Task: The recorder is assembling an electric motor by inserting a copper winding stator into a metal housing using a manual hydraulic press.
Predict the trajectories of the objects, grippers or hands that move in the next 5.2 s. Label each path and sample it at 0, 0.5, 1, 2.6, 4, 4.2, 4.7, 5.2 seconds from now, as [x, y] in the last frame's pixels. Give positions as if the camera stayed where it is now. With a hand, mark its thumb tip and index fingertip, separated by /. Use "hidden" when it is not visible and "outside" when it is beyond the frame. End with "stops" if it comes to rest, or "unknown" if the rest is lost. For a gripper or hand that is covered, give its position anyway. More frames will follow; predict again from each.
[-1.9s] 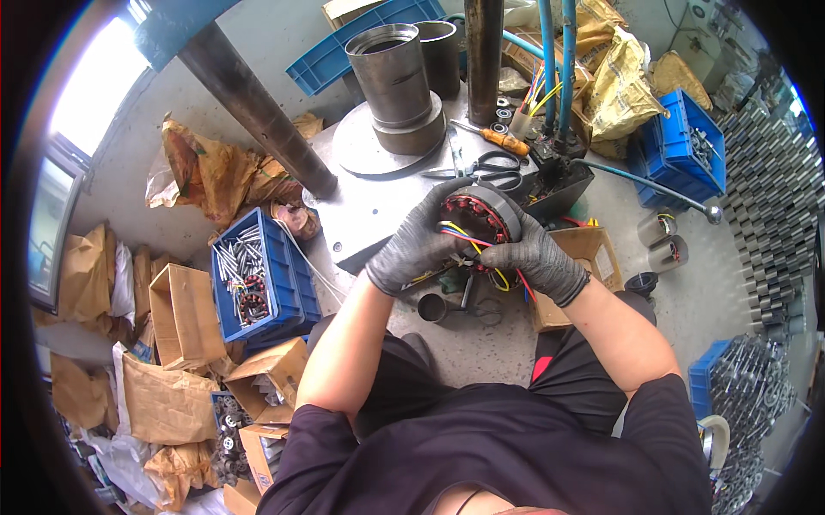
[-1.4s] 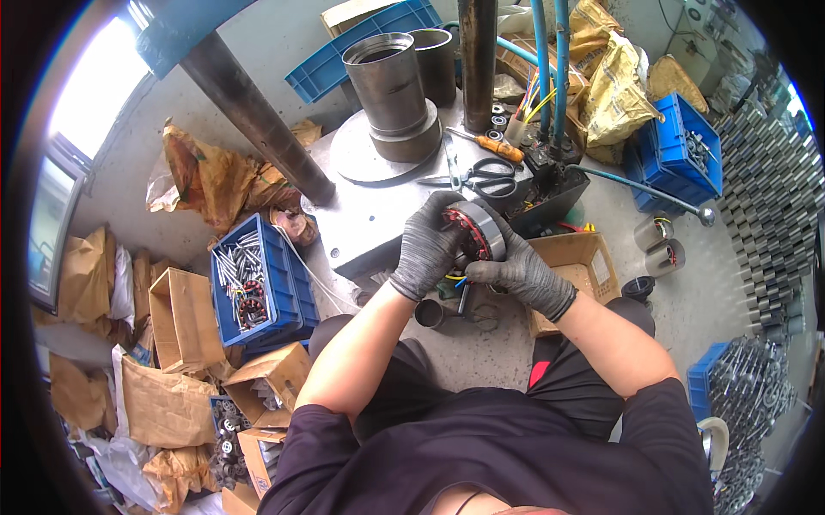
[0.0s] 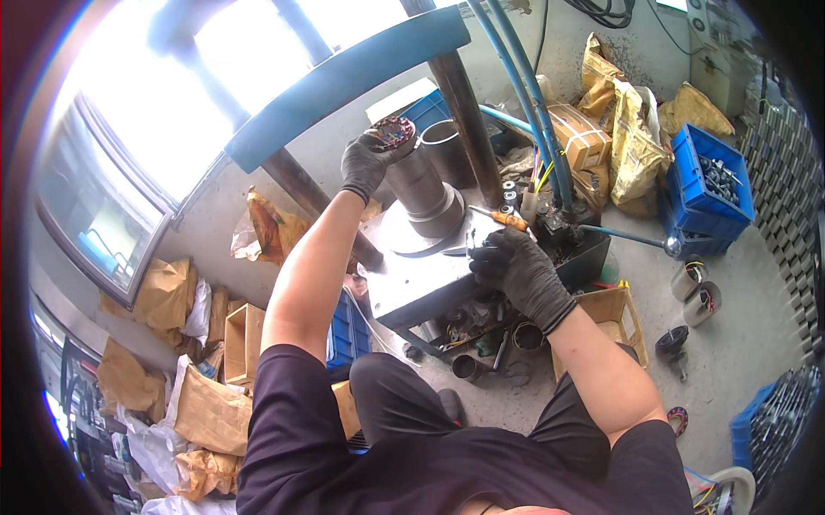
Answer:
white woven sack: hidden hidden hidden outside outside outside outside [325, 508]
left hand: [407, 138]/[398, 137] [407, 157]/[390, 149] [383, 159]/[374, 144] outside [387, 507]/[383, 505] [394, 509]/[390, 506] [404, 513]/[402, 508] [385, 468]/[376, 470]
right hand: [512, 228]/[492, 238] [522, 219]/[505, 225] [513, 217]/[502, 222] [599, 278]/[597, 274] [601, 292]/[602, 288] [600, 295]/[601, 291] [591, 301]/[593, 296] [573, 306]/[572, 299]

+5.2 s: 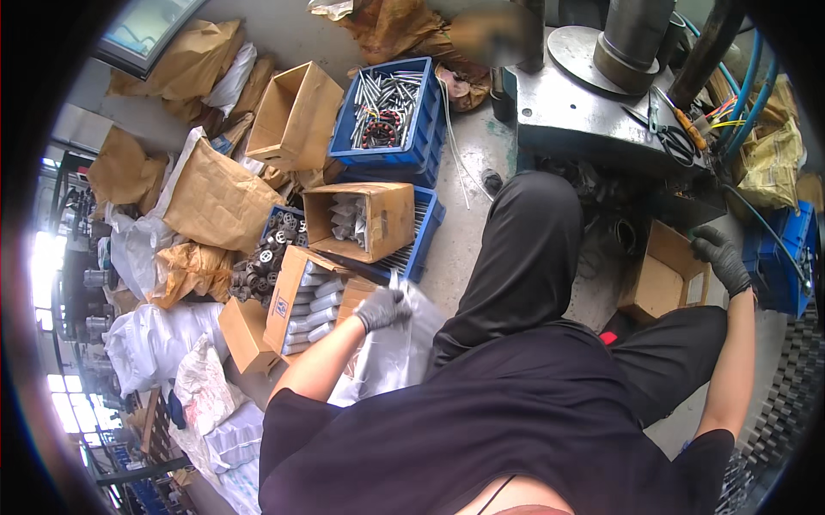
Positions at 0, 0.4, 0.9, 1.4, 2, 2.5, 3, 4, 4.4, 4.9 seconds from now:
shiny cylindrical metal motor housing: [402, 337] [419, 298] [449, 290] [444, 315] [454, 278] [456, 262] [452, 256] [467, 279] [467, 279] [422, 354]
grey-white wrapping paper: [394, 345] [411, 297] [382, 264] [443, 307] [443, 270] [449, 254] [438, 263] [345, 214] [276, 256] [330, 226]
left hand: [410, 311]/[396, 309] [400, 275]/[394, 279] [398, 222]/[388, 200] [453, 331]/[460, 320] [457, 256]/[449, 253] [458, 290]/[448, 267] [436, 243]/[432, 234] [315, 194]/[311, 197] [304, 227]/[286, 222] [408, 310]/[393, 303]
right hand: [697, 242]/[693, 234] [682, 236]/[676, 225] [698, 236]/[693, 227] [700, 236]/[695, 229] [710, 246]/[705, 238] [709, 245]/[704, 238] [710, 246]/[706, 237] [716, 249]/[713, 242] [674, 235]/[669, 228] [709, 247]/[704, 237]

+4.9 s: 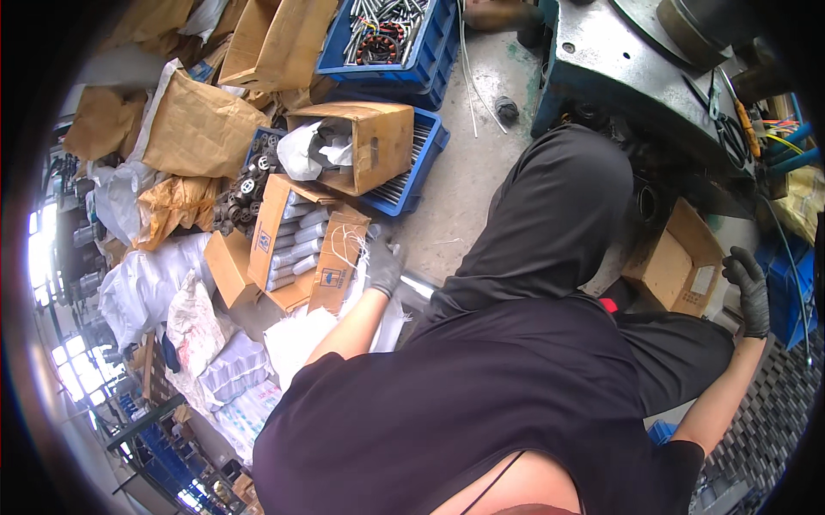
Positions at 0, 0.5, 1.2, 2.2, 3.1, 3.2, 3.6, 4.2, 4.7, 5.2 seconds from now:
shiny cylindrical metal motor housing: [414, 291] [422, 233] [588, 18] [591, 29] hidden hidden hidden hidden hidden hidden
blue press lever with ball knob: [797, 273] [797, 273] [815, 312] hidden hidden hidden hidden hidden hidden hidden
left hand: [402, 245]/[387, 235] [421, 248]/[419, 237] [576, 35]/[582, 29] [579, 61]/[581, 5] unknown
right hand: [734, 264]/[731, 250] [791, 336]/[805, 325] [801, 323]/[816, 327] unknown

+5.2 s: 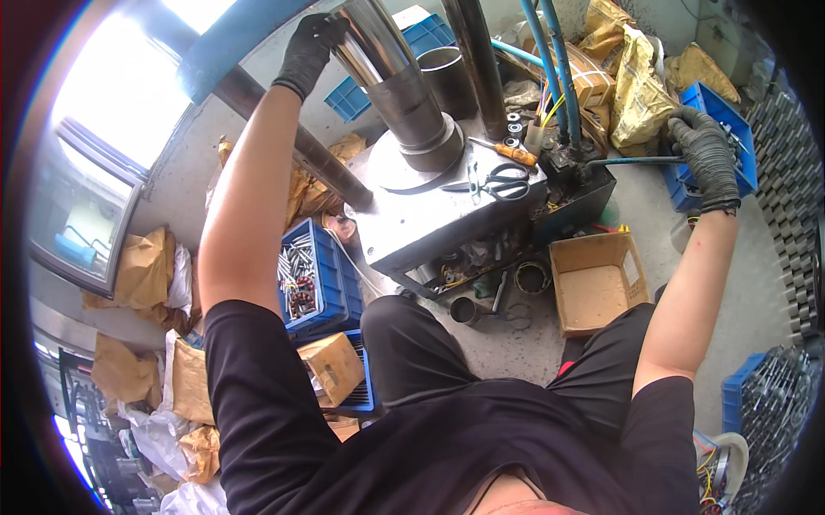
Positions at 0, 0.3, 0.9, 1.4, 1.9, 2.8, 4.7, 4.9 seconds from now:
blue press lever with ball knob: [641, 161] [626, 175] [633, 211] [634, 208] [630, 198] [628, 208] [626, 199] [627, 200]
left hand: [351, 35]/[342, 31] [418, 148]/[411, 140] [431, 200]/[422, 198] [437, 176]/[417, 151] [447, 171]/[415, 143] stops
right hand: [671, 121]/[671, 120] [659, 172]/[651, 158] [669, 276]/[671, 270] [674, 270]/[673, 262] [683, 260]/[675, 250] [675, 285]/[664, 274] [674, 255]/[668, 245] [677, 257]/[666, 247]

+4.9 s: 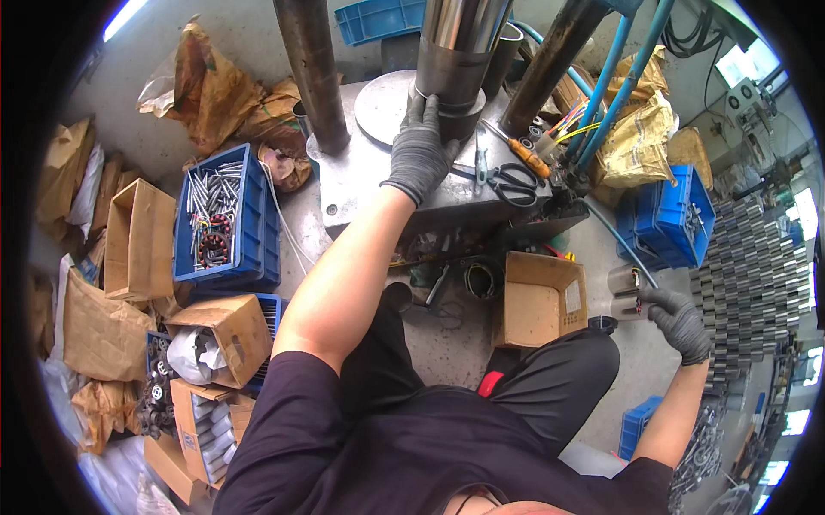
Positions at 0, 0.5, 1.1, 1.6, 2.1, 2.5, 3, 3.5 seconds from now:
blue press lever with ball knob: [623, 246] [623, 250] [621, 238] [624, 239] [622, 235] [651, 206] [655, 191] [653, 191]
black-handled scissors: [501, 182] [501, 182] [501, 182] [501, 182] [501, 182] [501, 182] [505, 179] [453, 207]
slim utility knife: [481, 167] [481, 167] [481, 167] [481, 167] [481, 167] [481, 167] [472, 163] [463, 158]
left hand: [449, 141]/[429, 93] [452, 141]/[430, 94] [453, 139]/[430, 92] [453, 140]/[430, 92] [451, 139]/[431, 92] [470, 162]/[469, 131] [511, 209]/[522, 176] [459, 238]/[467, 200]
right hand: [652, 312]/[644, 299] [649, 325]/[642, 321] [667, 297]/[658, 283] [661, 307]/[649, 294] [670, 289]/[661, 275] [720, 176]/[722, 173] [709, 133]/[712, 142] [701, 138]/[707, 150]

